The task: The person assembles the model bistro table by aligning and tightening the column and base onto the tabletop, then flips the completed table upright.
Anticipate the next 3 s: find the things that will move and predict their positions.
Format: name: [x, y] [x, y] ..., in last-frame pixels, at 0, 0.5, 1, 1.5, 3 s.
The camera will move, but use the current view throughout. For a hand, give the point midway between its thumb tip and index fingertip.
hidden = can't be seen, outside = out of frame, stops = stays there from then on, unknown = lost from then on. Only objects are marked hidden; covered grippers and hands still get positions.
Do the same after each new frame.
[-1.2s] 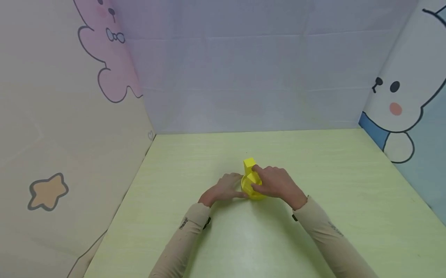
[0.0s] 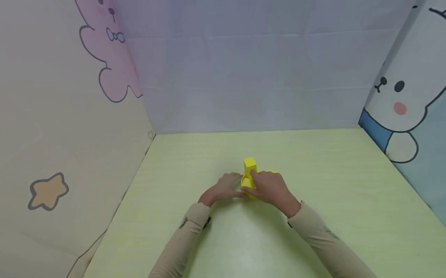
yellow model table: [250, 181] [250, 181] [250, 182] [253, 184] [259, 176]
right hand: [249, 187] [249, 186] [245, 186] [250, 179] [269, 185]

